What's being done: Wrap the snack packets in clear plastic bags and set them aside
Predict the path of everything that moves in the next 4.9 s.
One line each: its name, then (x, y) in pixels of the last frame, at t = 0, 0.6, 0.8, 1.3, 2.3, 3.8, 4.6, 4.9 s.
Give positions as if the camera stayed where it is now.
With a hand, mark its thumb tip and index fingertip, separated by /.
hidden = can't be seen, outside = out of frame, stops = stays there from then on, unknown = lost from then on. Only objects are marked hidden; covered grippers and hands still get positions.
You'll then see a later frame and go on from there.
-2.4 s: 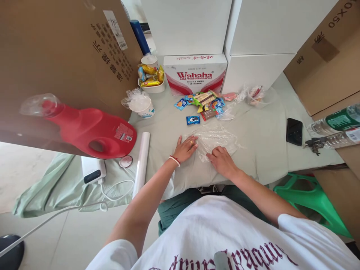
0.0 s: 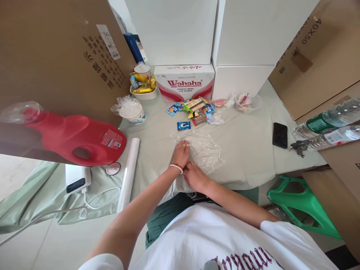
blue biscuit packets: (209, 111) (209, 111) (209, 111) (209, 111) (209, 111) (209, 113) (228, 125) (226, 134)
left hand: (188, 145)/(191, 142) (193, 152)/(191, 141) stops
right hand: (183, 175)/(179, 174) (212, 136)/(213, 139) (217, 135)/(221, 139) (221, 128)/(221, 130) (211, 147)/(216, 147) (207, 117)/(212, 113) (230, 129)/(232, 126) (226, 137)/(223, 134)

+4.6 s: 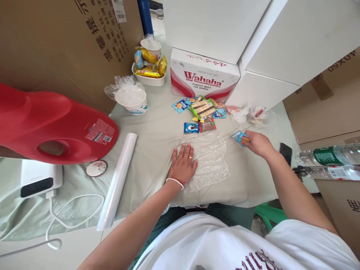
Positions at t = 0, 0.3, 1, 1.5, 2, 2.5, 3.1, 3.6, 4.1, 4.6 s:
blue biscuit packets: (241, 138) (236, 147) (247, 146) (252, 150) (243, 151) (230, 153) (232, 163) (216, 161) (210, 159) (211, 160)
left hand: (196, 160)/(194, 148) (196, 160)/(193, 148) (196, 160)/(194, 149) (196, 160)/(194, 149) (195, 160)/(194, 148) (197, 160)/(194, 147) (197, 160)/(193, 146) (196, 160)/(192, 146) (195, 159)/(192, 146) (183, 165)/(197, 161)
right hand: (242, 143)/(244, 140) (235, 150)/(232, 145) (246, 147)/(246, 142) (247, 150)/(254, 143) (243, 156)/(246, 155) (228, 156)/(227, 148) (231, 163)/(230, 159) (219, 166)/(218, 162) (212, 160)/(209, 148) (228, 183)/(222, 181)

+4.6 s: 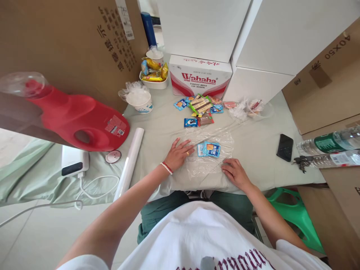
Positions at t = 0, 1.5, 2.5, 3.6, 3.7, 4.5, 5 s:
clear plastic wrap sheet: (208, 154) (197, 146) (208, 148) (282, 100) (274, 101) (260, 109) (260, 109)
blue biscuit packets: (209, 150) (201, 146) (206, 147) (282, 101) (274, 101) (260, 109) (260, 109)
clear plastic wrap sheet: (238, 112) (238, 112) (238, 112) (238, 112) (238, 112) (207, 147) (194, 160)
left hand: (183, 155)/(196, 151) (186, 142)/(186, 142) (206, 155)/(211, 151) (172, 176)/(177, 164) (172, 176)/(177, 163) (185, 167)/(184, 162) (193, 161)/(191, 160)
right hand: (224, 171)/(219, 169) (209, 155)/(201, 151) (219, 146)/(218, 145) (251, 110)/(253, 107) (251, 107)/(252, 104) (208, 149)/(209, 151) (209, 160)/(209, 159)

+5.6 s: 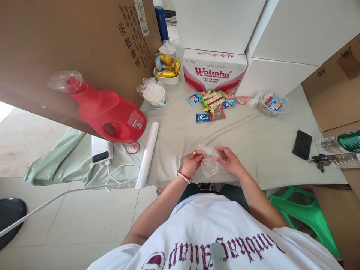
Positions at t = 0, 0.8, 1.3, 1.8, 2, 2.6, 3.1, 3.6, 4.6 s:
clear plastic wrap sheet: (211, 160) (215, 163) (206, 158) (205, 154) (202, 153) (210, 149) (216, 148) (214, 152) hidden
left hand: (205, 157)/(204, 156) (204, 154)/(204, 159) (193, 149)/(197, 148) (186, 147)/(191, 148) (183, 146)/(182, 147) (190, 147)/(194, 143) (201, 149)/(197, 135) (202, 149)/(197, 136) unknown
right hand: (213, 158)/(214, 150) (232, 153)/(230, 150) (222, 146)/(222, 148) (217, 142)/(217, 142) (220, 143)/(221, 146) (228, 144)/(228, 149) (244, 144)/(244, 147) (240, 157)/(239, 155) (226, 108)/(225, 98)

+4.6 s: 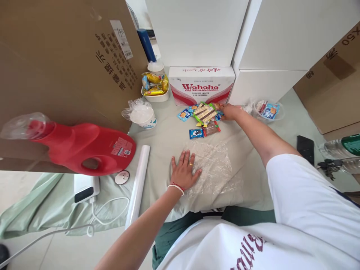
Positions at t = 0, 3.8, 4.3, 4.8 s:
clear plastic wrap sheet: hidden (213, 168) (218, 169) (219, 171)
light blue snack packets: (219, 115) (236, 132) (251, 141) (228, 148)
right hand: (220, 119)/(218, 109) (233, 130)/(236, 130) (253, 144)/(253, 141) (233, 151)/(232, 150)

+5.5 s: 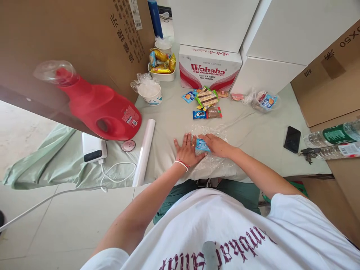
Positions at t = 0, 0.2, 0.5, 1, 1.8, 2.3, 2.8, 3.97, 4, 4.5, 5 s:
clear plastic wrap sheet: (211, 152) (209, 155) (208, 153) (208, 151) (203, 153) (205, 148) (203, 140) (204, 143) (204, 143) (208, 145) (195, 146)
light blue snack packets: (202, 146) (202, 148) (202, 147) (204, 146) (203, 145) (202, 146) (202, 146) (203, 143) (203, 143) (203, 143) (195, 146)
left hand: (205, 152)/(195, 136) (204, 152)/(194, 135) (203, 151)/(194, 136) (204, 152)/(194, 136) (182, 150)/(183, 139) (187, 162)/(188, 164) (185, 141)/(185, 140) (202, 145)/(203, 144) (203, 146)/(204, 144) (204, 153)/(206, 144) (191, 157)/(196, 146)
right hand: (206, 149)/(197, 138) (204, 148)/(196, 142) (209, 143)/(203, 138) (212, 147)/(213, 149) (208, 154)/(203, 145) (226, 159)/(220, 159) (216, 131)/(214, 128) (209, 156)/(201, 150) (211, 153)/(204, 149) (221, 144)/(222, 145) (196, 147)/(197, 144)

